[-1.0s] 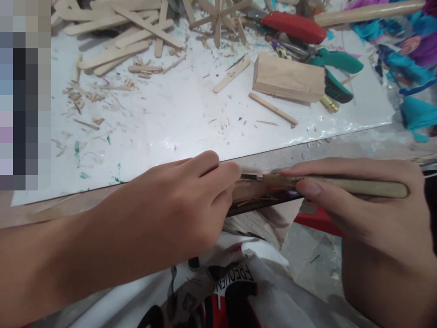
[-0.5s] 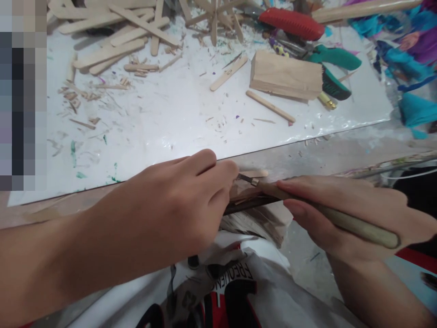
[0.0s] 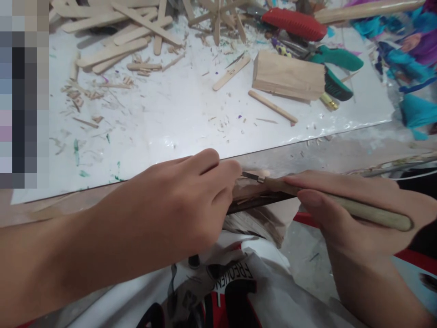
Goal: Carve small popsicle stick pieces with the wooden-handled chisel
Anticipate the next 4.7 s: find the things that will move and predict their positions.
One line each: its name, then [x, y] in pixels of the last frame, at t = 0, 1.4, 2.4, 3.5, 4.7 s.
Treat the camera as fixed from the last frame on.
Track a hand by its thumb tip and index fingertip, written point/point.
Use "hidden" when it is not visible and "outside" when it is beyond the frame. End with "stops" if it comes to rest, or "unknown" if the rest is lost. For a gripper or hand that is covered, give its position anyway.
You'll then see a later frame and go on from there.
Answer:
wooden-handled chisel: [328, 200] [296, 240] [302, 229] [329, 212] [383, 201]
small notched popsicle stick piece: [251, 173] [251, 173] [248, 164] [248, 162] hidden
left hand: [207, 192]/[214, 195] [210, 194]/[213, 197] [203, 190]/[212, 198] [198, 190]/[215, 195] unknown
right hand: [286, 187]/[298, 172] [256, 219]/[258, 208] [268, 209]/[277, 191] [283, 190]/[287, 181] [313, 180]/[326, 164]

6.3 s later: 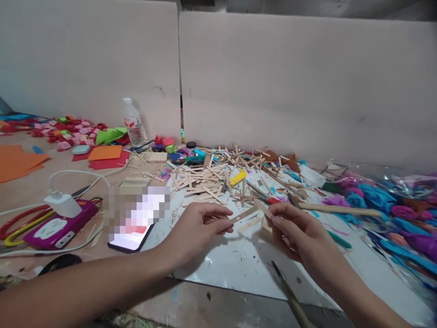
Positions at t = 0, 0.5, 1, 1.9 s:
small notched popsicle stick piece: [242, 216] [235, 210] [237, 216] [238, 213]
narrow popsicle stick piece: [265, 210] [245, 225] [240, 233] hidden
left hand: [244, 222]/[233, 218] [235, 227]/[232, 226] [224, 228]/[227, 233] [235, 228]/[231, 235]
right hand: [266, 211]/[265, 221] [247, 230]/[239, 244] [241, 241]/[241, 264] unknown

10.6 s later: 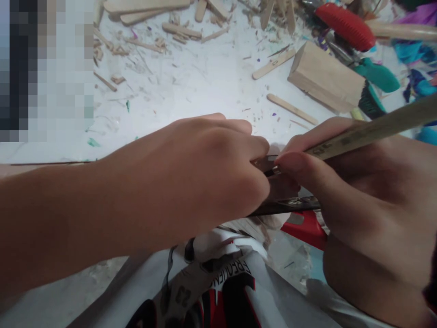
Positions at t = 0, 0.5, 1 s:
wooden-handled chisel: [358, 137] [376, 102] [380, 106]
left hand: [213, 182]/[221, 199] [221, 172]/[217, 199] [226, 172]/[218, 198]
right hand: [279, 152]/[282, 168] [269, 156]/[277, 165] [272, 149]/[282, 165]

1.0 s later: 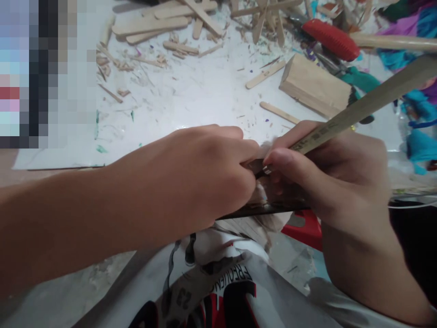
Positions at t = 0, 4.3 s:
wooden-handled chisel: [352, 116] [377, 174]
left hand: [223, 175]/[215, 199] [222, 168]/[220, 191]
right hand: [264, 153]/[273, 167] [299, 172]/[313, 168]

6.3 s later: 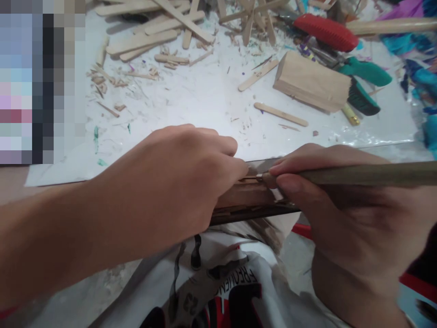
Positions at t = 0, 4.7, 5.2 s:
wooden-handled chisel: [348, 175] [350, 227] [365, 232]
left hand: [207, 176]/[211, 198] [209, 193]/[212, 210] [216, 188]/[213, 208]
right hand: [272, 170]/[275, 176] [270, 198]/[272, 183] unknown

